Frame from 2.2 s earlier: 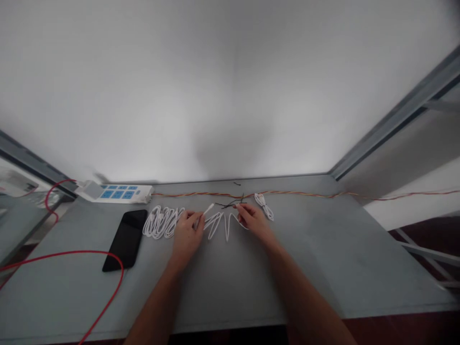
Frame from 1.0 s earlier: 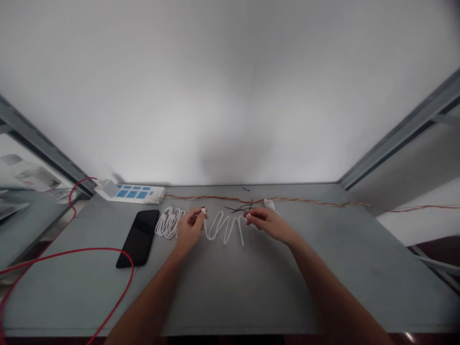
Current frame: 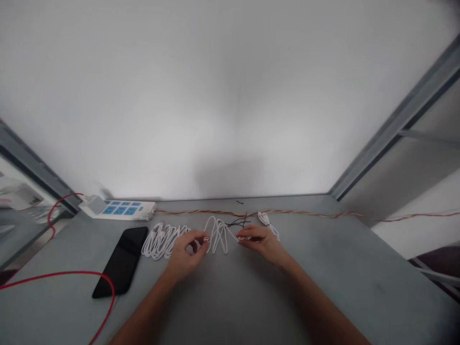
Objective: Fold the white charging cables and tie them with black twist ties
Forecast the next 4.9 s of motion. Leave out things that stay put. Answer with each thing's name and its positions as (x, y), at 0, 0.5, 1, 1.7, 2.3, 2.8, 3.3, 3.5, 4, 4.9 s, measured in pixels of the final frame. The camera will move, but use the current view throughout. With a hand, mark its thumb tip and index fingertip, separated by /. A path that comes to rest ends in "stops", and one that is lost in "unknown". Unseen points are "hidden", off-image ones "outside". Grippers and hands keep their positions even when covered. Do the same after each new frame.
left hand: (206, 242)/(208, 239) (207, 247)/(211, 243) (206, 245)/(210, 242) (208, 244)/(212, 241) (200, 235)/(201, 243) (213, 254)/(210, 248) (211, 253)/(207, 245) (207, 247)/(199, 242) (226, 250)/(210, 246) (225, 247)/(223, 240)
right hand: (238, 240)/(234, 237) (237, 245)/(232, 243) (237, 245)/(233, 244) (238, 246)/(234, 244) (240, 233)/(240, 238) (223, 256)/(233, 242) (236, 243)/(244, 236) (234, 243)/(244, 237) (223, 252)/(233, 241) (224, 245)/(238, 240)

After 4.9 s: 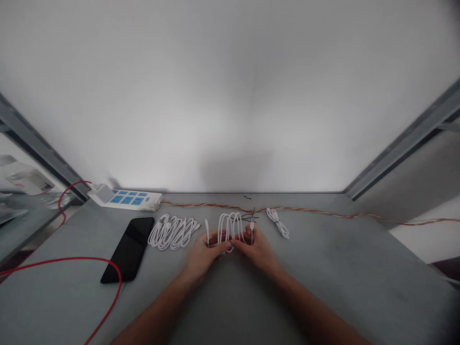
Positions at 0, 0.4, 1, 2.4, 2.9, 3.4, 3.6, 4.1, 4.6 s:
white charging cable: (231, 230) (232, 228) (230, 226) (228, 240) (232, 242) (228, 242) (227, 243) (231, 257) (235, 251)
left hand: (232, 242)/(230, 234) (228, 238)/(225, 230) (223, 231)/(214, 233) (225, 241)/(233, 236) (238, 250)/(238, 231) (234, 249)/(243, 246) (234, 249)/(243, 248) (234, 263)/(235, 269) (233, 245)/(237, 266)
right hand: (231, 239)/(246, 235) (234, 234)/(251, 233) (238, 231)/(255, 231) (232, 238)/(235, 242) (234, 237)/(232, 254) (230, 247)/(229, 247) (230, 248)/(232, 246) (227, 250)/(228, 253) (235, 239)/(235, 243)

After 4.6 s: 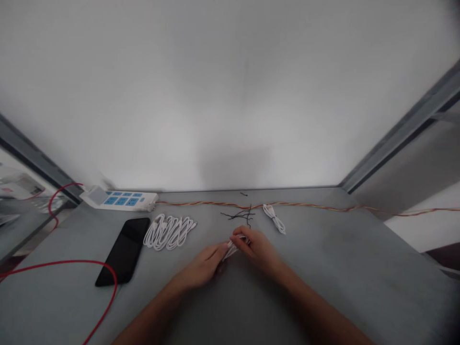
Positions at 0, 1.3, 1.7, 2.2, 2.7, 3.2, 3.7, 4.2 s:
white charging cable: (231, 248) (227, 233) (228, 234) (232, 235) (230, 234) (230, 244) (228, 252) (225, 243)
black twist tie: hidden (214, 226) (217, 231) (223, 234) (228, 238) (234, 242) (231, 249) (228, 246)
left hand: (228, 243)/(233, 263) (225, 237)/(230, 239) (225, 236)/(232, 231) (223, 247)/(231, 229) (222, 246)/(229, 230) (219, 261)/(233, 236) (227, 249)/(231, 244) (229, 245)/(226, 258)
right hand: (231, 236)/(231, 241) (233, 240)/(235, 244) (229, 244)/(231, 255) (223, 240)/(229, 255) (225, 239)/(225, 251) (233, 246)/(233, 254) (232, 252)/(235, 263) (230, 248)/(233, 260)

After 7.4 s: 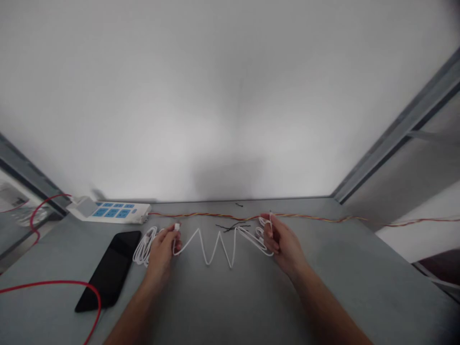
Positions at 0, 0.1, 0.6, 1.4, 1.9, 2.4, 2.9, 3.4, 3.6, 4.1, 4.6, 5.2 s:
white charging cable: (222, 246) (219, 247) (225, 271) (216, 256) (217, 250) (219, 250) (218, 250) (218, 250) (217, 250) (217, 250) (218, 252) (222, 257)
left hand: (179, 229)/(180, 225) (179, 226)/(180, 225) (221, 260)/(215, 250) (198, 237)/(202, 233) (200, 245)/(202, 242) (205, 253)/(206, 251) (204, 253)/(206, 252) (204, 254)/(205, 252) (204, 255)/(206, 253) (204, 255)/(205, 252) (202, 247)/(204, 246) (212, 264)/(208, 253)
right hand: (271, 214)/(261, 215) (271, 214)/(261, 217) (247, 236)/(235, 241) (244, 236)/(241, 235) (242, 242)/(236, 237) (236, 248)/(232, 247) (235, 251)/(231, 249) (234, 253)/(230, 252) (234, 253)/(230, 252) (234, 254)/(230, 253) (239, 241)/(237, 241) (240, 238)/(242, 241)

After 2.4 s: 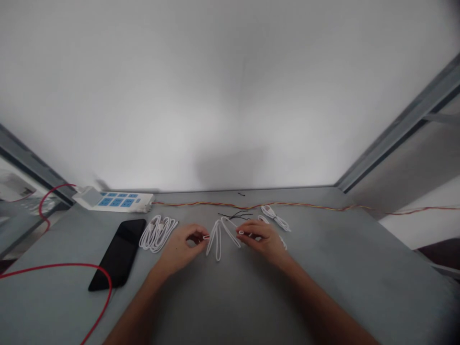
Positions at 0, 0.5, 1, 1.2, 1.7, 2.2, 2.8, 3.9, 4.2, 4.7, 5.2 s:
white charging cable: (221, 237) (220, 236) (220, 236) (220, 236) (219, 236) (221, 238) (224, 244) (226, 232) (226, 235) (225, 231) (221, 227)
left hand: (207, 239)/(208, 238) (206, 239)/(208, 239) (206, 240)/(207, 239) (207, 241)/(208, 239) (206, 242)/(208, 239) (204, 234)/(206, 234) (214, 250)/(210, 239) (223, 239)/(218, 223) (225, 244)/(221, 225) (219, 235)/(219, 228) (216, 231)/(213, 223)
right hand: (238, 235)/(234, 234) (236, 238)/(232, 235) (236, 240)/(231, 238) (235, 240)/(231, 239) (235, 240)/(231, 240) (241, 228)/(239, 229) (241, 225)/(243, 229) (230, 235)/(228, 225) (226, 237)/(226, 232) (228, 232)/(232, 234) (229, 231)/(232, 229)

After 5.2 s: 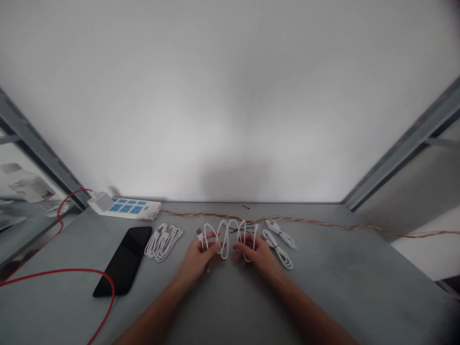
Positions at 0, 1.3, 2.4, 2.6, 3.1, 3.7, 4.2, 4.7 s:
left hand: (222, 241)/(219, 233) (222, 234)/(221, 231) (226, 238)/(226, 231) (226, 238)/(226, 232) (226, 237)/(227, 233) (223, 244)/(225, 241) stops
right hand: (235, 242)/(237, 241) (236, 232)/(239, 235) (233, 237)/(236, 238) (233, 238)/(235, 239) (231, 238)/(234, 238) (232, 247)/(236, 250) (231, 244)/(233, 245) (230, 248)/(228, 245)

